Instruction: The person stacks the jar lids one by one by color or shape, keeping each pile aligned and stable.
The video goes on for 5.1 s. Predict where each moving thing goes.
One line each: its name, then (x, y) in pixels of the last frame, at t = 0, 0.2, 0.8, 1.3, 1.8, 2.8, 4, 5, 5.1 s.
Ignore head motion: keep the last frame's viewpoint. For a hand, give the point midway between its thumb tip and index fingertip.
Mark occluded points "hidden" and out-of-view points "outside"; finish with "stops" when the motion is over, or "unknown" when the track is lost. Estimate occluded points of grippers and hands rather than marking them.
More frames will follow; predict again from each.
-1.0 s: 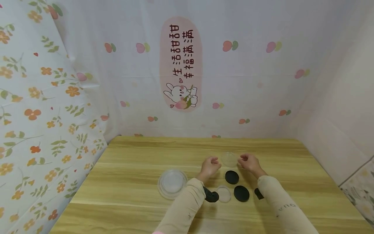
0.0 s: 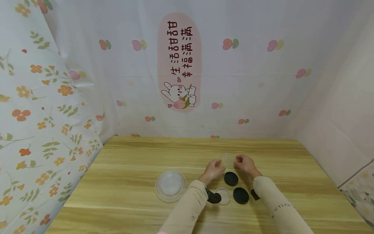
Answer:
larger clear plastic lid: (229, 161) (226, 161) (215, 163) (209, 165) (210, 166) (207, 164) (182, 170) (170, 179) (170, 179)
left hand: (226, 164) (222, 164) (210, 163) (204, 166) (204, 166) (201, 164) (178, 165) (164, 175) (164, 176)
right hand: (238, 161) (236, 162) (223, 162) (219, 168) (220, 167) (218, 163) (193, 167) (180, 175) (179, 176)

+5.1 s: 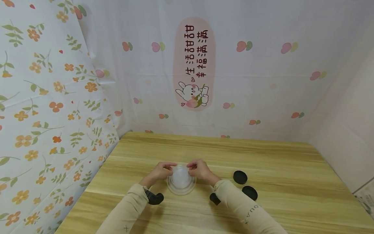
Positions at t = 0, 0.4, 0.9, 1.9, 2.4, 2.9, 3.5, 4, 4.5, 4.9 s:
small translucent plastic lid: (231, 193) (231, 193) (231, 193) (231, 193) (231, 193) (229, 193) (220, 187) (216, 182) (216, 179) (212, 174)
left hand: (176, 170) (176, 172) (177, 168) (211, 168) (225, 183) (226, 189) (217, 183) (213, 178) (213, 176) (211, 169)
right hand: (190, 171) (190, 172) (193, 169) (227, 175) (232, 183) (233, 187) (226, 183) (222, 179) (222, 175) (219, 169)

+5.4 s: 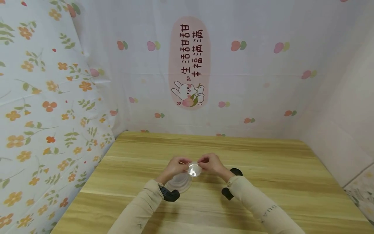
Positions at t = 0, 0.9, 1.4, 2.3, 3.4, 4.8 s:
small translucent plastic lid: (194, 170) (178, 172) (178, 173) (178, 173) hidden (177, 174)
left hand: (192, 165) (175, 168) (174, 169) (175, 169) (205, 165) (240, 190)
right hand: (200, 165) (184, 168) (183, 169) (185, 169) (220, 161) (248, 184)

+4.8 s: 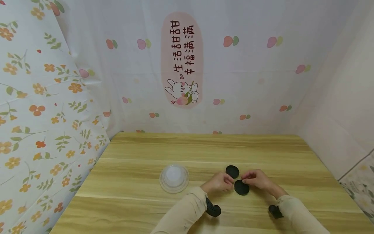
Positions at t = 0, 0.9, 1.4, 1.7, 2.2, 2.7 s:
black round lid: (241, 187) (238, 183) (234, 172) stops
left hand: (236, 187) (236, 181) (231, 171) stops
right hand: (245, 181) (243, 178) (241, 168) stops

